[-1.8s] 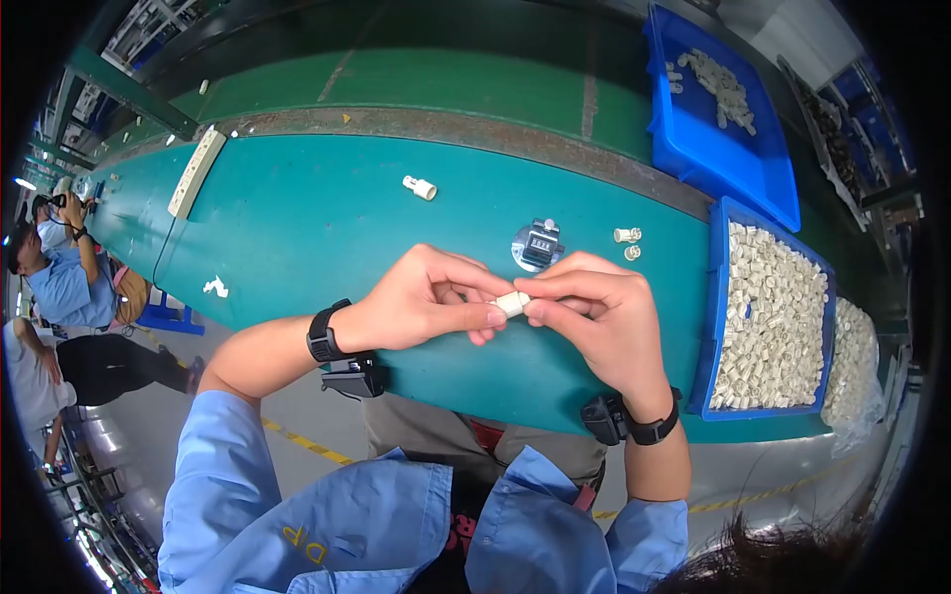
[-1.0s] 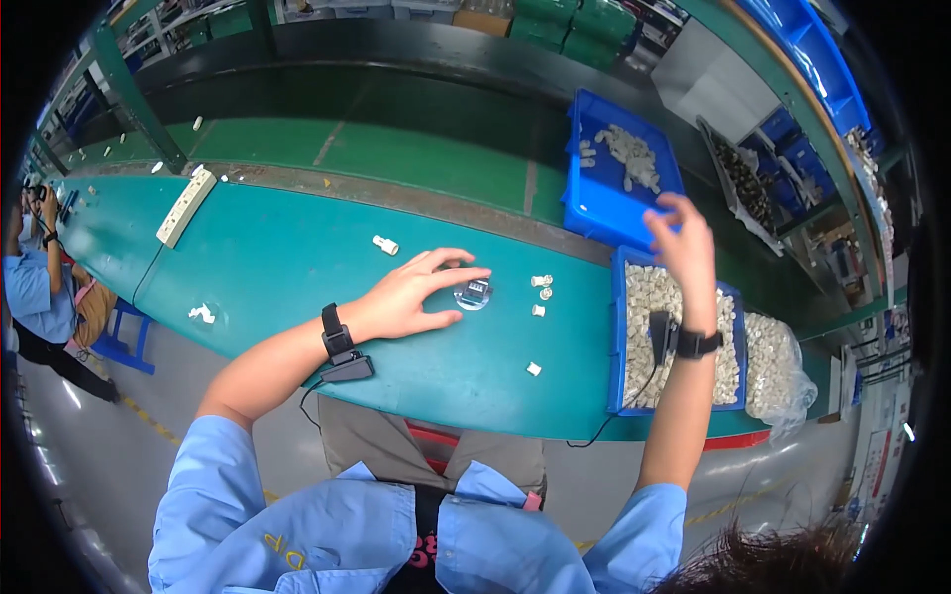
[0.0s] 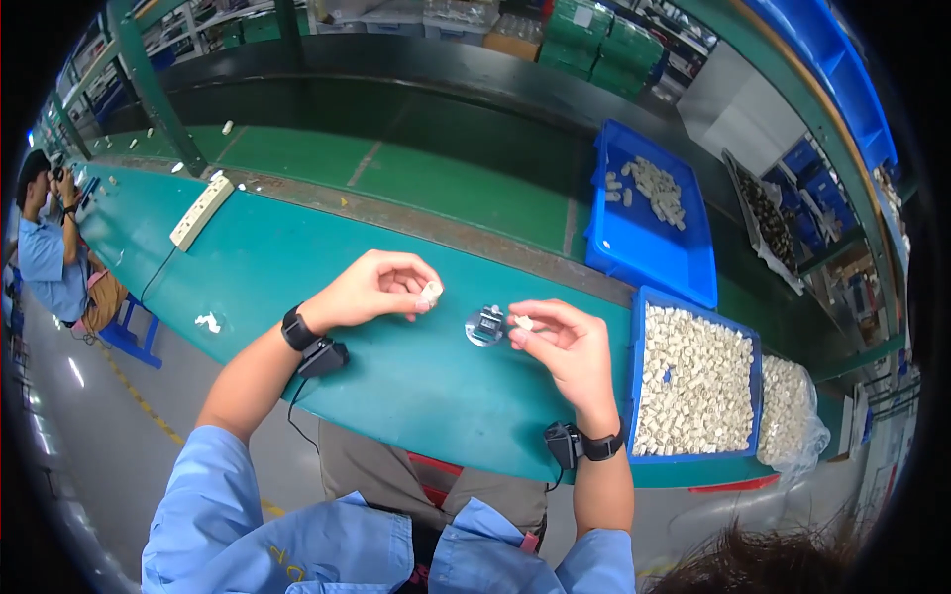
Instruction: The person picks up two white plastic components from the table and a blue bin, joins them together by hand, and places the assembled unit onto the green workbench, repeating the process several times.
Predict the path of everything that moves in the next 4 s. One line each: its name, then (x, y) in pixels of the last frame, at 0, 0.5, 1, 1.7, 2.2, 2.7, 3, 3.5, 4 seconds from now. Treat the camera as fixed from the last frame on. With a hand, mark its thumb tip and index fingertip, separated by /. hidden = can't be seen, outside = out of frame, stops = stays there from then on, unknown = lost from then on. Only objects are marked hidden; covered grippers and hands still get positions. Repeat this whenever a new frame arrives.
white cylindrical plastic housing: (429, 294) (414, 308) (456, 318) (451, 329) (449, 338) (450, 341) (449, 343) stops
small white plastic insert: (523, 322) (480, 314) (509, 323) (493, 338) (497, 342) (492, 342) (491, 348) (477, 346) (468, 348)
left hand: (429, 312)/(440, 289) (417, 339)/(414, 301) (461, 340)/(461, 310) (448, 354)/(451, 323) (446, 364)/(448, 331) (447, 369)/(455, 332) (446, 372)/(455, 334) (449, 383)/(459, 342) (454, 370)/(449, 346)
right hand: (519, 328)/(516, 304) (490, 314)/(482, 307) (510, 329)/(505, 320) (497, 348)/(497, 327) (493, 351)/(490, 322) (493, 354)/(483, 326) (495, 354)/(482, 334) (479, 356)/(478, 334) (474, 358)/(474, 338)

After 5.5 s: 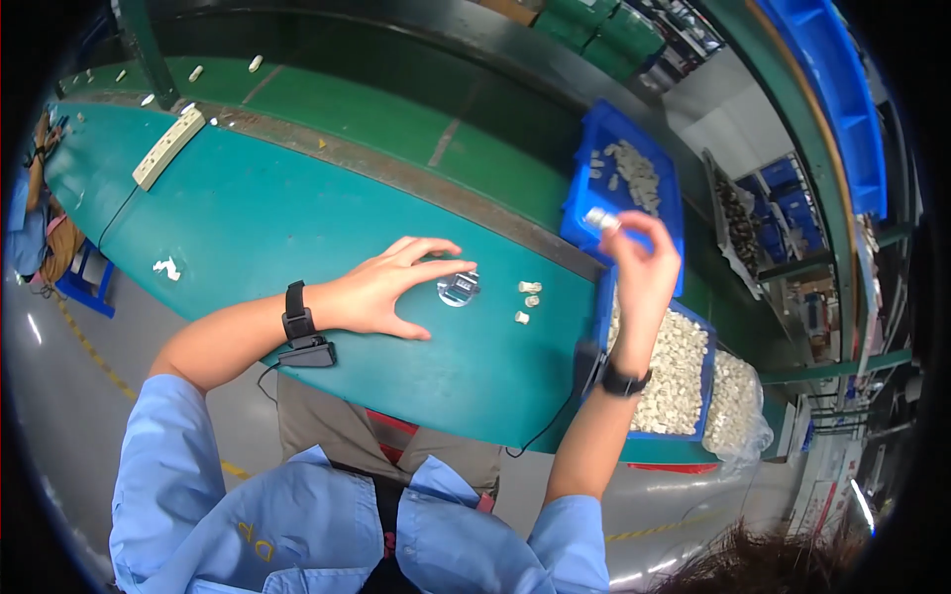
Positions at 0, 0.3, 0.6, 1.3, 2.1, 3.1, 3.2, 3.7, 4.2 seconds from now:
white cylindrical plastic housing: (256, 64) (256, 64) (256, 64) (256, 64) (256, 64) hidden hidden (331, 96) (458, 255)
small white plastic insert: (522, 318) (522, 318) (522, 318) (522, 318) (522, 318) (513, 326) (513, 324) (500, 305) (501, 298)
white cylindrical plastic housing: (196, 73) (196, 73) (196, 73) (196, 73) hidden hidden hidden (302, 121) (384, 253)
left hand: (426, 334)/(471, 268) (428, 325)/(470, 268) (429, 315)/(473, 262) (274, 87)/(268, 60) (272, 49)/(254, 44) (314, 87)/(302, 67) (309, 91)/(298, 73) (308, 113)/(315, 98) (388, 244)/(403, 237)
right hand: (609, 228)/(619, 214) (622, 268)/(632, 253) (613, 347)/(623, 331) (621, 357)/(624, 347) (523, 328)/(539, 303) (498, 337)/(518, 317) (501, 334)/(520, 316) (499, 311)/(507, 303) (500, 305)/(502, 298)

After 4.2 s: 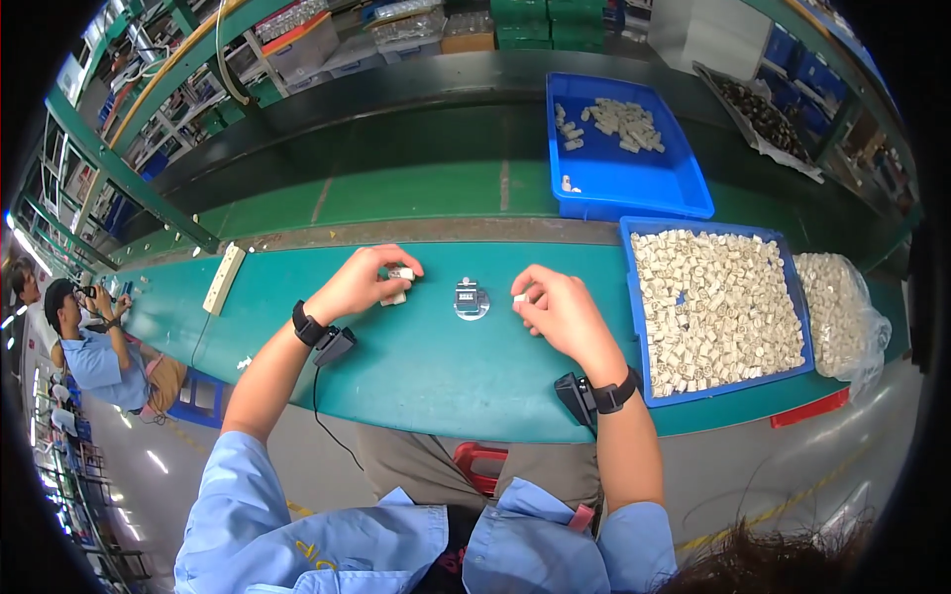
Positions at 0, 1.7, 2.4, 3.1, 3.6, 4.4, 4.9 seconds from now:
white cylindrical plastic housing: (401, 273) (421, 312) (417, 312) stops
small white plastic insert: (520, 300) (491, 320) (488, 329) (477, 328) stops
left hand: (406, 291)/(416, 281) (464, 354)/(462, 325) stops
right hand: (519, 306)/(520, 299) (490, 330)/(483, 313) (491, 331)/(485, 317) (481, 331)/(480, 317) (481, 330)/(478, 318) (479, 329)/(476, 319) (478, 337)/(478, 325)

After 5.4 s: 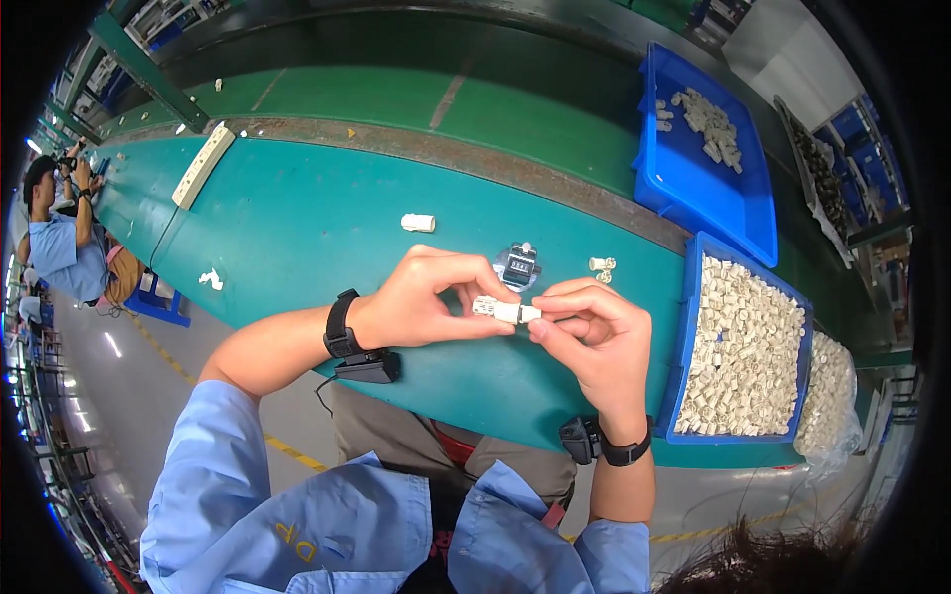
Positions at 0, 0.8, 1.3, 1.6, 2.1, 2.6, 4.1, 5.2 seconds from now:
white cylindrical plastic housing: (496, 309) (495, 312) (507, 320) (638, 209) hidden hidden hidden hidden
white cylindrical plastic housing: (418, 223) (418, 223) (418, 223) (418, 223) (418, 223) (418, 223) (486, 292) (491, 304)
small white plastic insert: (596, 263) (596, 263) (596, 263) (596, 263) (596, 263) (603, 239) (536, 291) (516, 288)
left hand: (500, 331)/(501, 303) (499, 333)/(499, 307) (500, 344)/(521, 303) (498, 291)/(528, 245) (491, 295)/(531, 244) (414, 251)/(447, 204) (479, 288)/(507, 269) (483, 303)/(524, 245)
right hand: (534, 325)/(539, 301) (520, 328)/(526, 301) (526, 330)/(533, 306) (649, 216)/(649, 209) (627, 255)/(634, 244) (593, 249)/(602, 238) (537, 299)/(532, 278) (528, 293)/(533, 251)

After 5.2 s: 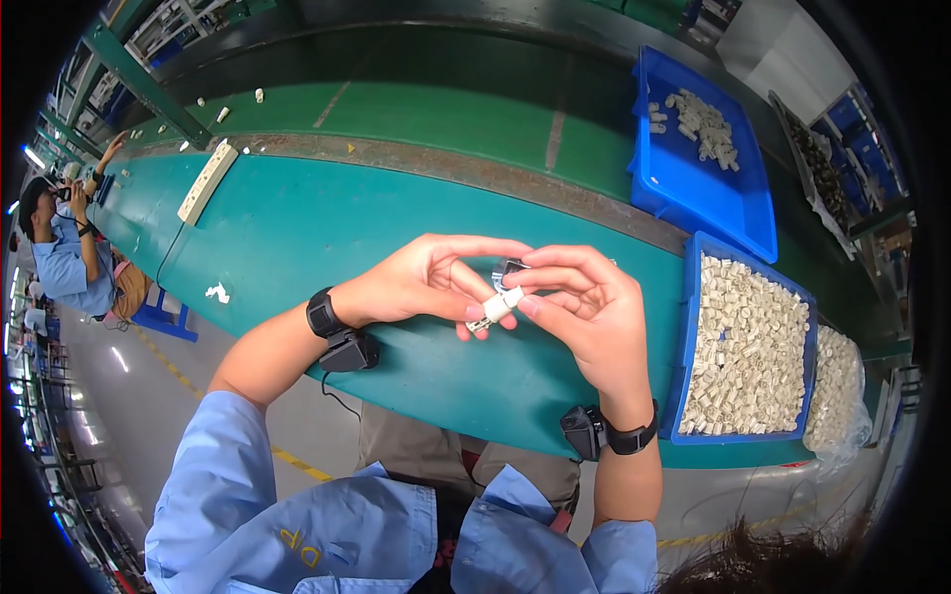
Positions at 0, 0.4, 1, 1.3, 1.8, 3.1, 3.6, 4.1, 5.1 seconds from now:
white cylindrical plastic housing: (489, 312) (488, 314) (490, 325) (491, 301) (620, 201) hidden hidden hidden hidden
small white plastic insert: (513, 296) (512, 300) (506, 316) hidden hidden hidden hidden hidden hidden
white cylindrical plastic housing: (259, 95) (259, 95) (259, 95) (259, 95) (259, 95) (259, 95) (259, 95) (344, 82) (527, 259)
small white plastic insert: (601, 281) (601, 281) (601, 281) (601, 281) (601, 281) (611, 269) (610, 274) (611, 270) (602, 252)
left hand: (482, 311)/(520, 254) (481, 316)/(522, 254) (479, 326)/(523, 262) (482, 307)/(517, 243) (479, 266)/(510, 229) (378, 136)/(390, 111) (278, 93)/(261, 103) (348, 96)/(344, 90) (480, 239)/(492, 230)
right hand: (524, 300)/(528, 258) (523, 304)/(531, 271) (517, 319)/(531, 303) (519, 315)/(512, 277) (621, 226)/(624, 197) (600, 275)/(624, 272) (607, 287)/(627, 278) (604, 275)/(622, 260) (587, 252)/(577, 236)

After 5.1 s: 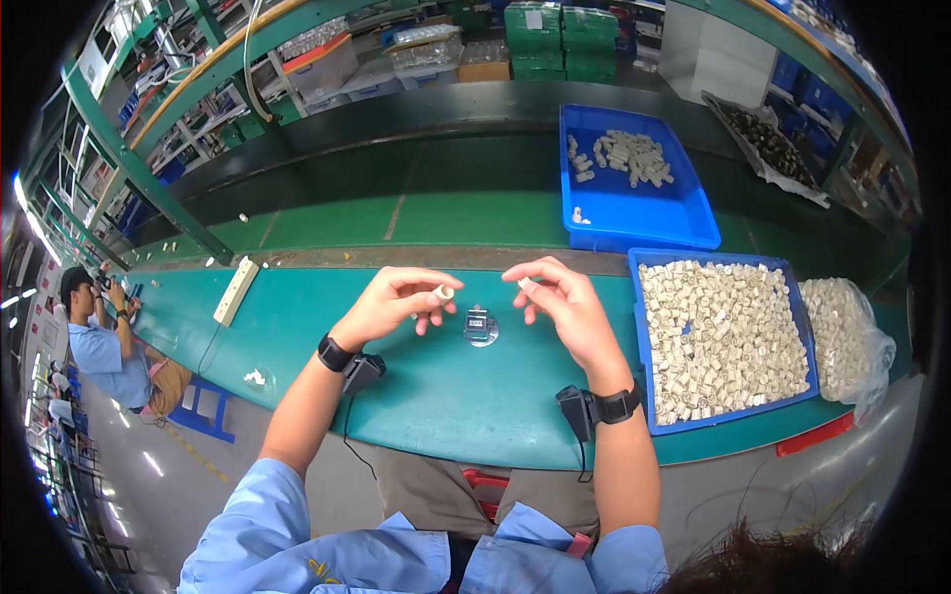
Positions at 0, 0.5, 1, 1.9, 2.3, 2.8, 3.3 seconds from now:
white cylindrical plastic housing: (443, 294) (422, 280) (439, 302) (431, 308) (432, 307) (431, 308) (428, 299)
small white plastic insert: (528, 285) (498, 297) (488, 309) (477, 323) (478, 324) (479, 327) hidden
left hand: (441, 301)/(451, 293) (444, 302)/(464, 292) (468, 341)/(470, 314) (465, 345)/(470, 316) (464, 346)/(470, 318) (464, 347)/(470, 317) (468, 343)/(469, 307)
right hand: (520, 290)/(511, 280) (500, 301)/(491, 288) (495, 310)/(486, 296) (481, 322)/(477, 309) (485, 327)/(479, 310) (482, 333)/(476, 315) (476, 334)/(473, 311)

